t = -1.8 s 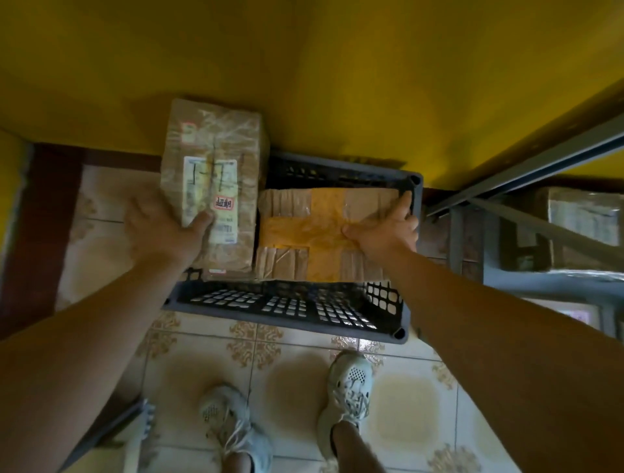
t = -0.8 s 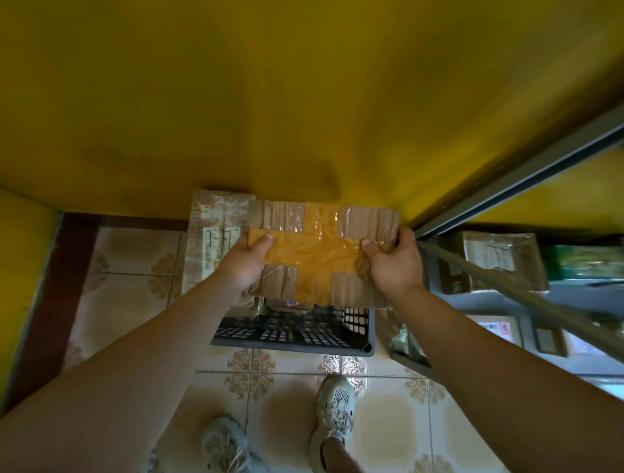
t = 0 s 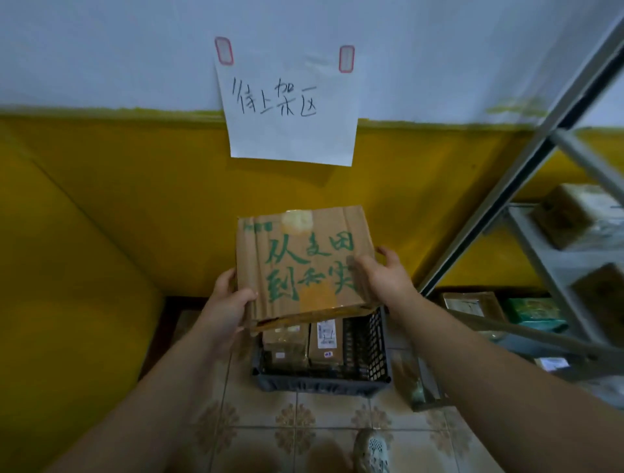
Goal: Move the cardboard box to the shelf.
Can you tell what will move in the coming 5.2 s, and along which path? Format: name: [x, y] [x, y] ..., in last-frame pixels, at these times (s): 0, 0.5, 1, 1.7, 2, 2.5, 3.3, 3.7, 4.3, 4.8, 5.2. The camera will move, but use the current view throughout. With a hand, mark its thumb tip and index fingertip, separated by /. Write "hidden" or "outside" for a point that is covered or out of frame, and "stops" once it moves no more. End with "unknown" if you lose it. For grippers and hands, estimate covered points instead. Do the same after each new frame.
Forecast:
cardboard box with orange tape and green writing: [305, 267] [327, 287] [345, 295] [271, 324] outside hidden hidden outside outside outside outside
left hand: [254, 289]/[239, 265] [182, 233]/[222, 249] [216, 271]/[221, 273] [167, 331]/[133, 282] [89, 344]/[70, 282] outside/[170, 344] unknown
right hand: [352, 250]/[374, 245] [414, 182]/[393, 217] [393, 252]/[404, 217] [378, 241]/[393, 256] [416, 261]/[440, 229] outside/[589, 454] unknown

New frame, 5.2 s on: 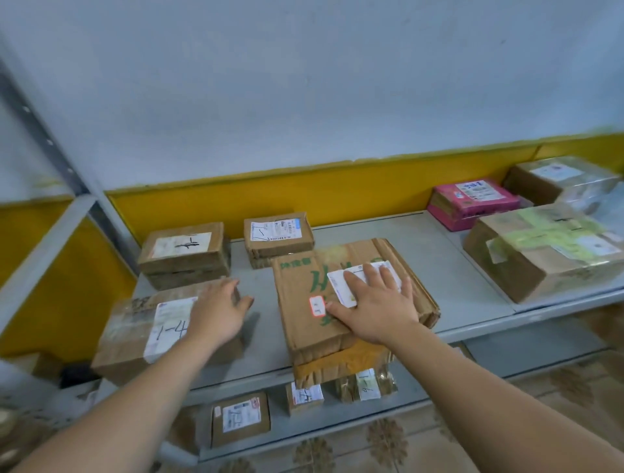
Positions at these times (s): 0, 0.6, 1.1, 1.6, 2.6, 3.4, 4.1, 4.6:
cardboard box with orange tape and green writing: [349, 307] [347, 274] [374, 236] [383, 225] [383, 202] [389, 204] hidden hidden
left hand: [248, 288]/[235, 272] [246, 293]/[227, 270] [287, 242]/[270, 225] [268, 247]/[276, 227] [291, 252]/[281, 225] [273, 248]/[258, 222] outside outside
right hand: [325, 296]/[345, 266] [327, 264]/[348, 244] [356, 230]/[371, 214] [366, 222]/[379, 207] [363, 198]/[373, 189] [317, 195]/[329, 185] outside outside

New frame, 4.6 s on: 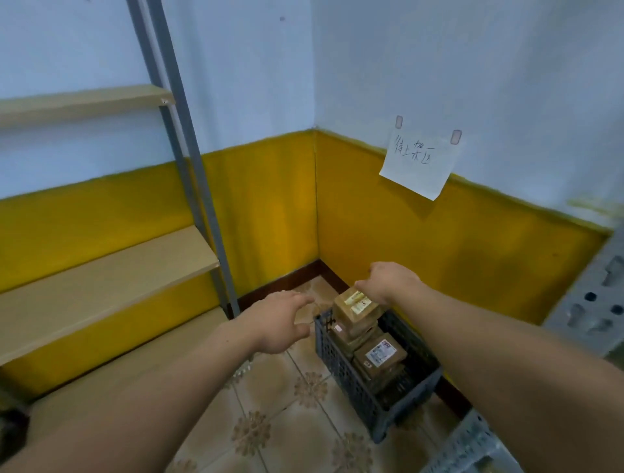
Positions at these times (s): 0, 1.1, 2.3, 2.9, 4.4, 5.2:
long clear-taped cardboard box with yellowish label: [357, 306] [357, 306] [370, 259] [366, 188] hidden hidden
left hand: [315, 326]/[315, 290] [328, 276]/[329, 276] [350, 260]/[353, 257] [336, 188]/[349, 184] outside unknown
right hand: [355, 278]/[373, 271] [370, 283]/[380, 292] [381, 254]/[392, 253] [378, 184]/[398, 181] unknown

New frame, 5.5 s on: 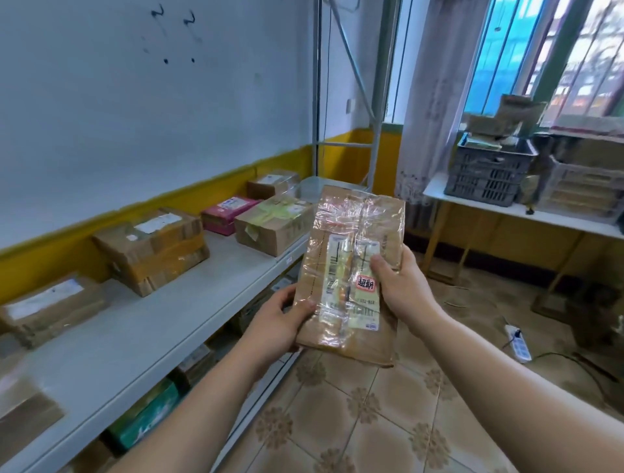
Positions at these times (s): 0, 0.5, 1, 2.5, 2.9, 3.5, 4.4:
long clear-taped cardboard box with yellowish label: [351, 275] [409, 218] [403, 197] [343, 254] [322, 278] [322, 279] [315, 263]
left hand: [312, 296]/[309, 284] [391, 228]/[389, 222] [386, 214]/[384, 208] [333, 263]/[323, 265] [316, 285]/[307, 283] [315, 285]/[306, 284] [314, 300]/[302, 301]
right hand: [373, 251]/[385, 240] [430, 199]/[432, 193] [419, 183]/[422, 171] [349, 244]/[346, 243] [329, 269]/[327, 266] [326, 271]/[323, 263] [315, 263]/[310, 257]

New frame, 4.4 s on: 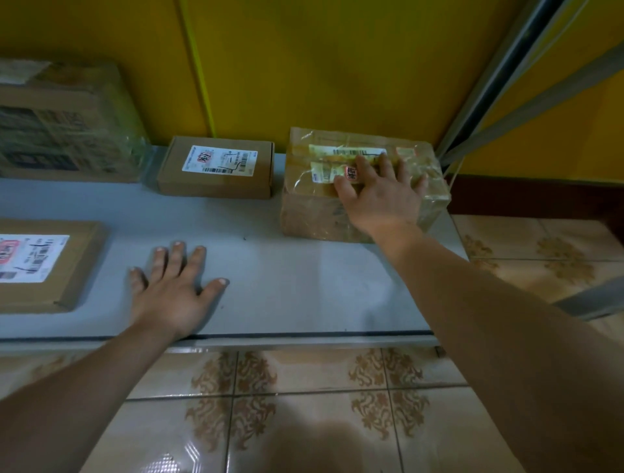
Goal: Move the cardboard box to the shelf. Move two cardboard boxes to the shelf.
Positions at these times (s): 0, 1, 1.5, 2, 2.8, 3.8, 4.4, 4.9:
long clear-taped cardboard box with yellowish label: [359, 185] [364, 154] [363, 149] outside hidden hidden hidden hidden
left hand: [221, 273]/[199, 242] [221, 275]/[198, 242] [222, 276]/[201, 246] outside/[22, 184] unknown
right hand: [340, 175]/[359, 153] [345, 151]/[362, 133] [346, 146]/[368, 127] [167, 93]/[252, 105] unknown

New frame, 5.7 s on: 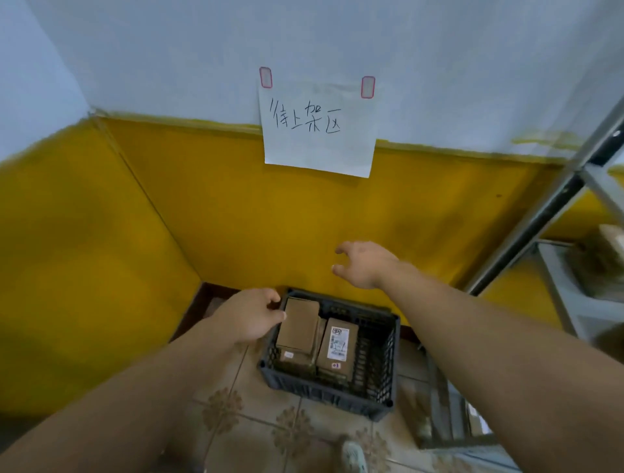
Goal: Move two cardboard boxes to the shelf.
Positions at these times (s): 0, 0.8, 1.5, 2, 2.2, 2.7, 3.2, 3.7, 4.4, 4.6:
flat plain cardboard mailer box: [298, 325] [298, 325] [299, 313] [328, 331] [336, 342] [341, 345] [343, 340] [311, 292] [273, 238] [287, 192]
small tape-wrapped cardboard box labeled 1-4: [295, 355] [295, 355] [295, 355] [295, 355] [303, 339] [305, 342] [306, 338] [259, 296] [198, 228] [187, 203]
left hand: [286, 309]/[280, 293] [286, 327]/[282, 314] [291, 327]/[281, 311] [295, 326]/[292, 324] [297, 342]/[294, 334] [303, 346]/[292, 335] [301, 337]/[293, 328] [247, 295]/[246, 288] [168, 227]/[162, 217] [153, 201]/[141, 196]
right hand: [332, 263]/[336, 245] [307, 310]/[310, 297] [308, 302]/[314, 285] [332, 316]/[350, 302] [342, 329]/[357, 313] [345, 332]/[361, 319] [348, 327]/[364, 315] [315, 277]/[335, 262] [281, 221]/[299, 182] [321, 177]/[330, 141]

